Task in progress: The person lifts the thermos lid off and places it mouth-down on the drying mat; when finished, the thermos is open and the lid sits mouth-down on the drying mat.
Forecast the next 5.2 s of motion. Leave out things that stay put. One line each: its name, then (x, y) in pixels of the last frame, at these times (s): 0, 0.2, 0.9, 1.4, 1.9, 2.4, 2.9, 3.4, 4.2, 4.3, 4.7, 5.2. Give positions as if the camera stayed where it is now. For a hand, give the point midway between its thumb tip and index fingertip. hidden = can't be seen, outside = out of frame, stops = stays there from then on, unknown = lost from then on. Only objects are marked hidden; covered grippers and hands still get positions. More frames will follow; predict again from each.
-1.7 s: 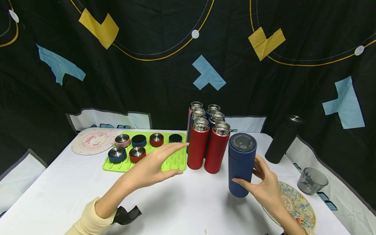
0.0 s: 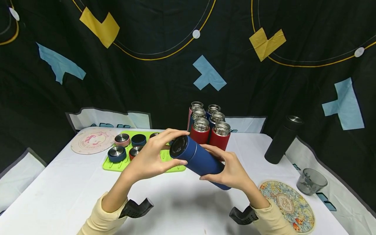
blue thermos body: (207, 165) (206, 163) (211, 166) (209, 158) (211, 165) (209, 159) (212, 165) (210, 158) (210, 161) (210, 160) (212, 165) (212, 164)
blue lid with black top: (183, 148) (181, 147) (182, 156) (181, 149) (182, 156) (181, 149) (184, 156) (183, 149) (182, 152) (182, 151) (182, 157) (181, 156)
left hand: (183, 148) (182, 145) (181, 156) (180, 147) (181, 157) (180, 148) (182, 157) (180, 149) (181, 152) (181, 152) (181, 159) (181, 157)

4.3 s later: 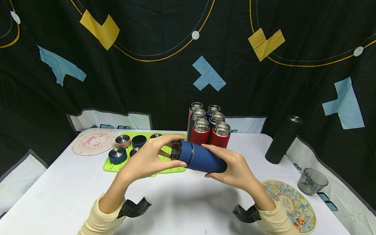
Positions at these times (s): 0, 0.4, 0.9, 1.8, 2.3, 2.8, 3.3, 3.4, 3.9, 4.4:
blue thermos body: (210, 161) (212, 165) (212, 164) (212, 166) (210, 158) (222, 151) (243, 141) (247, 138) (255, 127) (246, 127)
blue lid with black top: (182, 151) (182, 158) (181, 157) (182, 157) (177, 146) (171, 143) (165, 145) (164, 145) (158, 147) (158, 152)
left hand: (181, 152) (180, 160) (181, 158) (179, 158) (176, 145) (169, 144) (165, 144) (163, 144) (158, 147) (157, 152)
right hand: (200, 162) (199, 166) (199, 165) (199, 165) (202, 159) (215, 148) (239, 135) (243, 132) (250, 122) (244, 122)

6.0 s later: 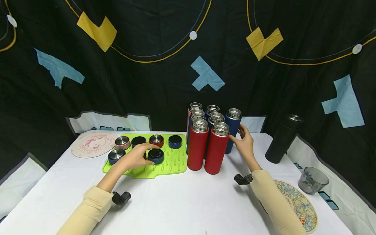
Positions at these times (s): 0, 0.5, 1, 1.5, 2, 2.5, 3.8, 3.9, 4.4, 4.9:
black thermos body: (282, 142) (282, 142) (282, 142) (282, 142) (282, 142) (282, 142) (263, 150) (258, 152) (234, 162) (212, 163)
black lid with steel top: (293, 120) (293, 120) (293, 120) (293, 120) (294, 121) (294, 121) (272, 121) (265, 123) (232, 131) (202, 138)
left hand: (153, 155) (143, 165) (134, 176) (133, 180) unknown
right hand: (229, 129) (249, 134) (278, 136) (291, 136) (283, 136) (278, 136) (258, 142) (253, 144) (228, 154) (205, 156)

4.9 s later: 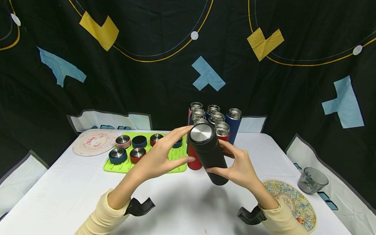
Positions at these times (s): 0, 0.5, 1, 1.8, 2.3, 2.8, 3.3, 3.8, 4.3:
black lid with steel top: (203, 136) (192, 145) (186, 152) (185, 150) (184, 151) (183, 149) (185, 152) (185, 150) (185, 153)
left hand: (188, 145) (189, 148) (186, 156) (185, 152) (184, 153) (183, 147) (185, 155) (185, 150) (186, 155)
right hand: (205, 155) (201, 160) (200, 162) (201, 161) (201, 160) (202, 157) (202, 160) (203, 157) (203, 161)

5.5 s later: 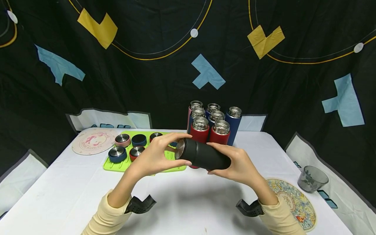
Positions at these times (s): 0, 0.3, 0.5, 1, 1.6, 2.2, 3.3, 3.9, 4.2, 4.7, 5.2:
black thermos body: (213, 158) (214, 157) (216, 161) (214, 157) (216, 165) (214, 156) (249, 141) (247, 137) (243, 140) (238, 143) (236, 143)
black lid with steel top: (186, 150) (186, 148) (187, 149) (186, 146) (186, 153) (180, 145) (176, 146) (176, 151) (176, 152) stops
left hand: (186, 150) (186, 148) (187, 150) (185, 147) (186, 155) (182, 145) (176, 146) (175, 152) (175, 152) (174, 153) (171, 149)
right hand: (203, 158) (203, 158) (204, 159) (203, 158) (203, 162) (206, 157) (244, 136) (244, 133) (240, 135) (236, 138) (233, 138)

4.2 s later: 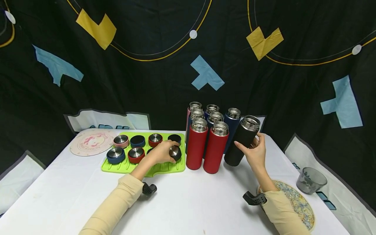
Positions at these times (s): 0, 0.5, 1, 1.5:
right hand: (239, 136) (235, 139) (232, 139) (231, 139)

